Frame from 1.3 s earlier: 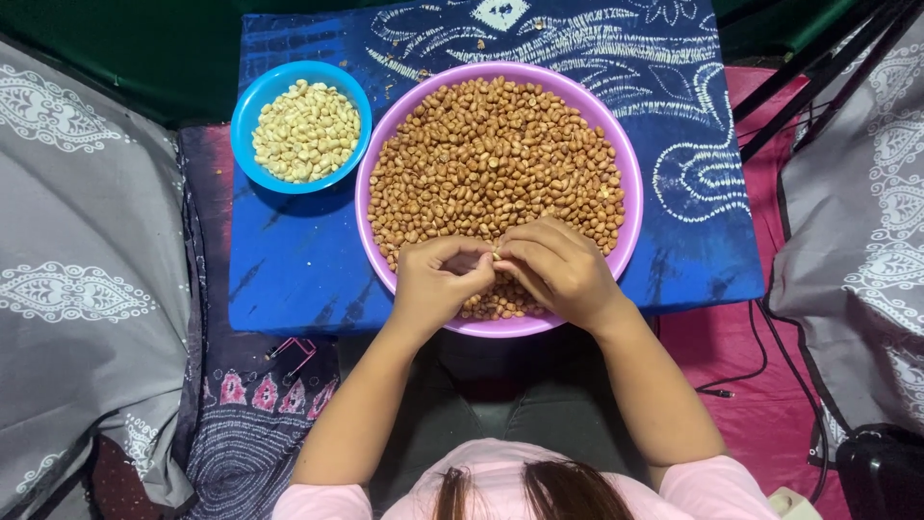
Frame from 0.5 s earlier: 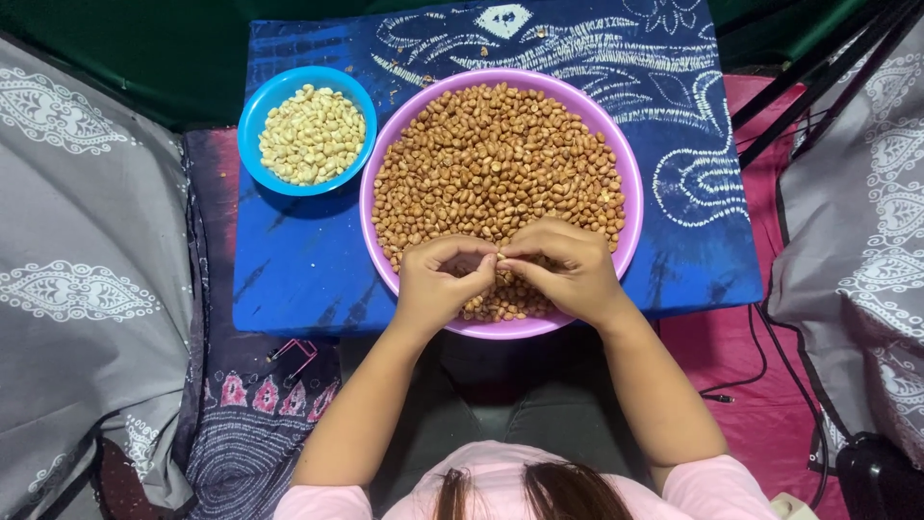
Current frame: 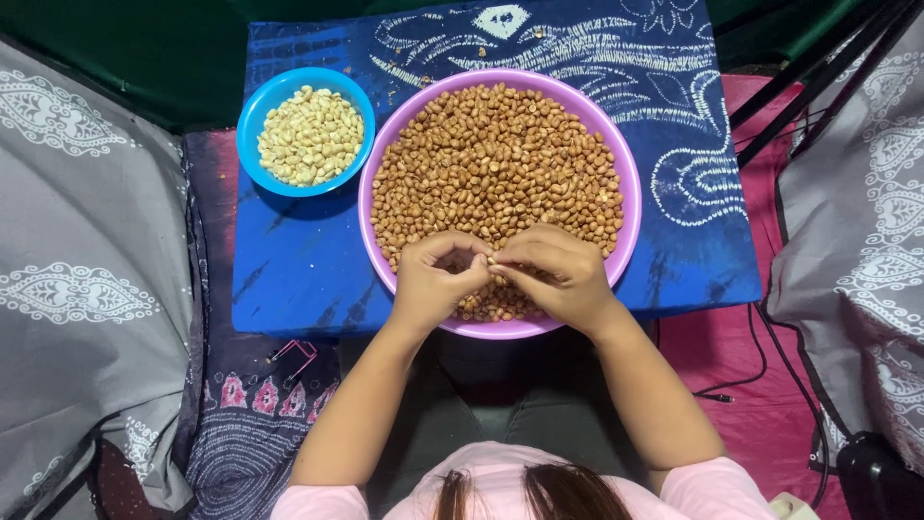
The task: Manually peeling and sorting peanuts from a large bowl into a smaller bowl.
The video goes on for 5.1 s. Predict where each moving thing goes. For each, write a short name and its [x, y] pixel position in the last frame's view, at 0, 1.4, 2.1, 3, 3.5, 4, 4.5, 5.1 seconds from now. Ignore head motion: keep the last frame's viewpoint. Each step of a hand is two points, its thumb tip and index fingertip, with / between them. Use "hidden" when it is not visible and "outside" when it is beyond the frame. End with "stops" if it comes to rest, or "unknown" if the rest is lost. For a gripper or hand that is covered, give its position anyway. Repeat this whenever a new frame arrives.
peanut: [491, 260] [503, 258] [500, 259] [500, 264] [503, 263] [503, 259] [502, 258] [513, 258]
right hand: [499, 262]/[497, 263] [509, 266]/[513, 256] [507, 265]/[508, 264] [506, 271]/[510, 267] [508, 272]/[513, 267] [508, 265]/[508, 258] [507, 262]/[508, 253] [519, 260]/[519, 255]

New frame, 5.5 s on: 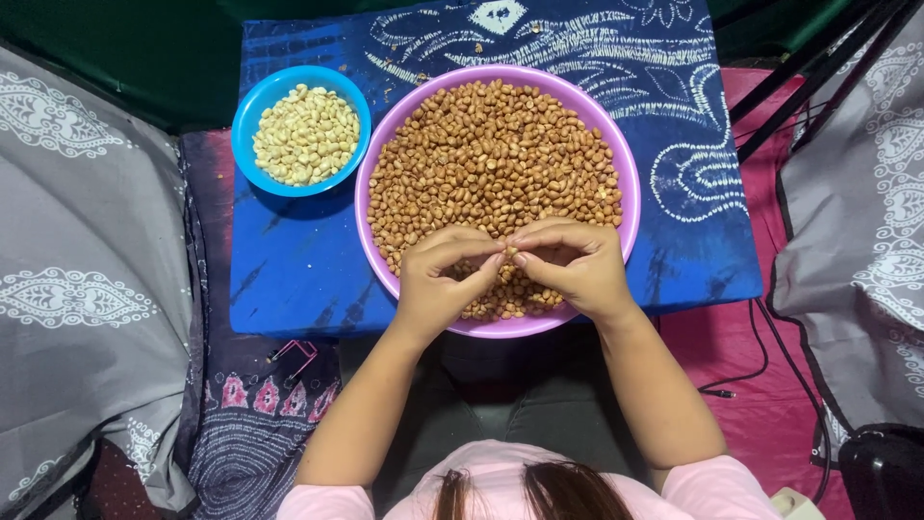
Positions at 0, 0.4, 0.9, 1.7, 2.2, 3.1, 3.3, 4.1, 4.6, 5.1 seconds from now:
right hand: [517, 259]/[521, 246] [514, 261]/[518, 247] [513, 263]/[514, 254] [506, 261]/[512, 254] [501, 265]/[508, 266] [508, 267]/[516, 265] [512, 267]/[517, 260] [520, 258]/[519, 245] [514, 268]/[518, 251] [511, 247]/[507, 254]

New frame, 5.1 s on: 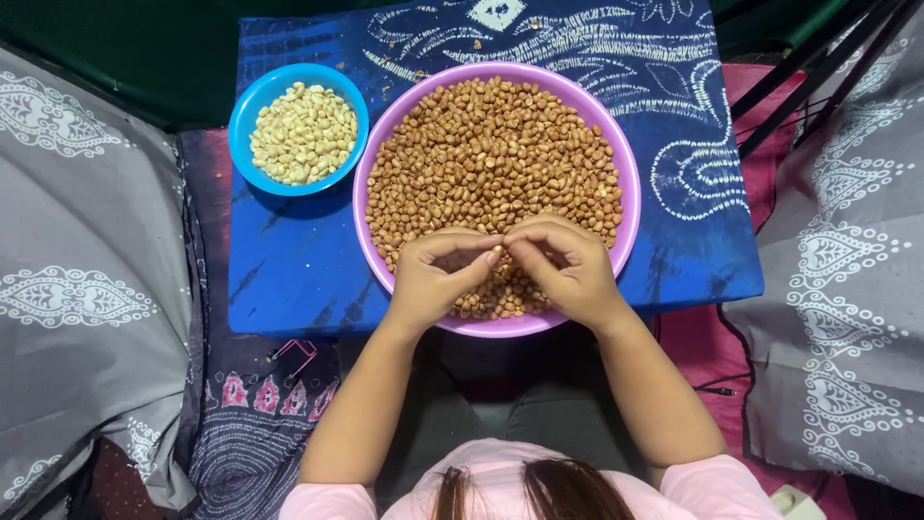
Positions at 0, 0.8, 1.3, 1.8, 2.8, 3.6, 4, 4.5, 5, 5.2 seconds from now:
left hand: [495, 262]/[495, 243] [496, 273]/[497, 257] [495, 275]/[499, 260] [500, 269]/[502, 254] [497, 271]/[503, 261] [496, 259]/[494, 242] [498, 265]/[496, 247] [492, 257]/[490, 238] [495, 262]/[493, 244] [497, 262]/[497, 243]
right hand: [512, 243]/[507, 250] [505, 266]/[536, 284] [515, 267]/[534, 278] [514, 269]/[537, 283] [504, 275]/[530, 288] [500, 264]/[510, 245] [506, 242]/[505, 248] [504, 247]/[503, 244] [503, 242]/[505, 249] [505, 243]/[509, 253]

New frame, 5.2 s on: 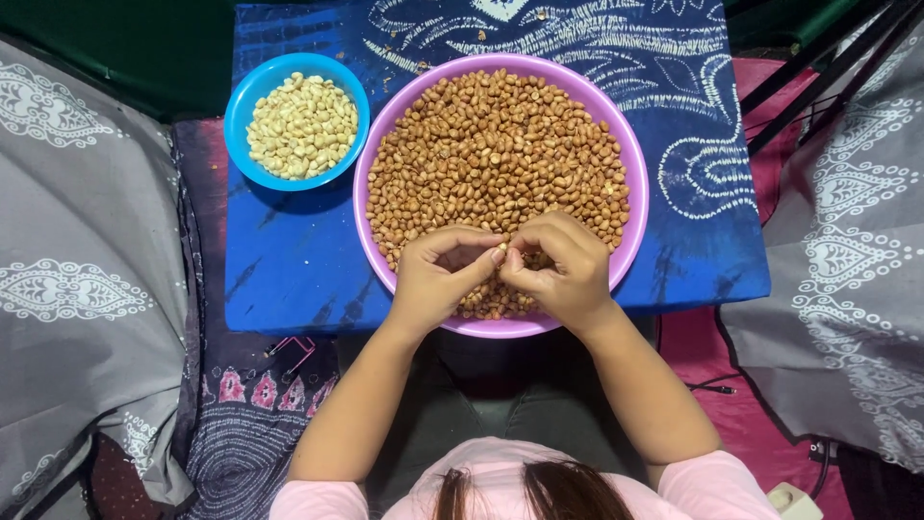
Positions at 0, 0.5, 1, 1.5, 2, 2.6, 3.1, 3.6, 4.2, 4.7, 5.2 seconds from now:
peanut: [502, 247] [500, 254] [500, 253] [506, 265] [505, 265] [503, 267] [507, 266] [506, 260] [504, 255] [505, 261] [534, 357]
left hand: [500, 258]/[501, 239] [493, 262]/[495, 245] [496, 263]/[493, 247] [498, 270]/[502, 259] [506, 278]/[502, 258] [505, 279]/[503, 257] [504, 279]/[502, 260] [505, 270]/[509, 251] [503, 269]/[505, 234] [502, 270]/[506, 250] [502, 276]/[503, 272]
right hand: [509, 240]/[514, 250] [521, 241]/[517, 242] [502, 258]/[510, 257] [514, 266]/[546, 282] [510, 267]/[536, 286] [510, 272]/[534, 291] [511, 269]/[536, 293] [509, 266]/[532, 281] stops

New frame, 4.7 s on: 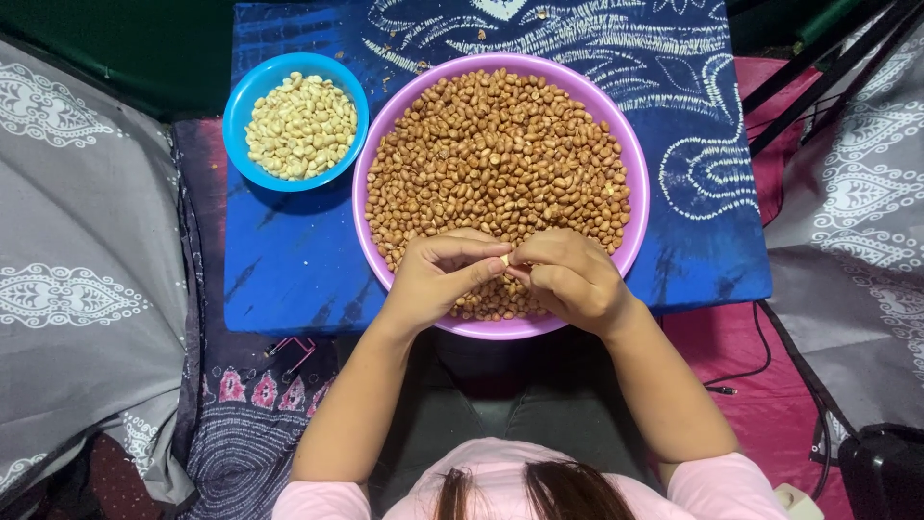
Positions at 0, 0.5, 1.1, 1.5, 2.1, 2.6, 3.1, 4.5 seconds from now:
peanut: [505, 260] [534, 356] hidden hidden hidden hidden hidden hidden
left hand: [502, 269]/[506, 249] [502, 275]/[503, 271] [487, 265]/[490, 257] [479, 271]/[488, 265] [496, 265]/[499, 258] [489, 242]/[496, 223] [492, 249]/[497, 230] [489, 251]/[498, 226]
right hand: [514, 264]/[533, 279] [513, 267]/[528, 282] [520, 235]/[535, 254] [539, 232]/[528, 241] [528, 272]/[519, 257] [502, 240]/[519, 234] [501, 246]/[516, 251] [504, 247]/[515, 248]

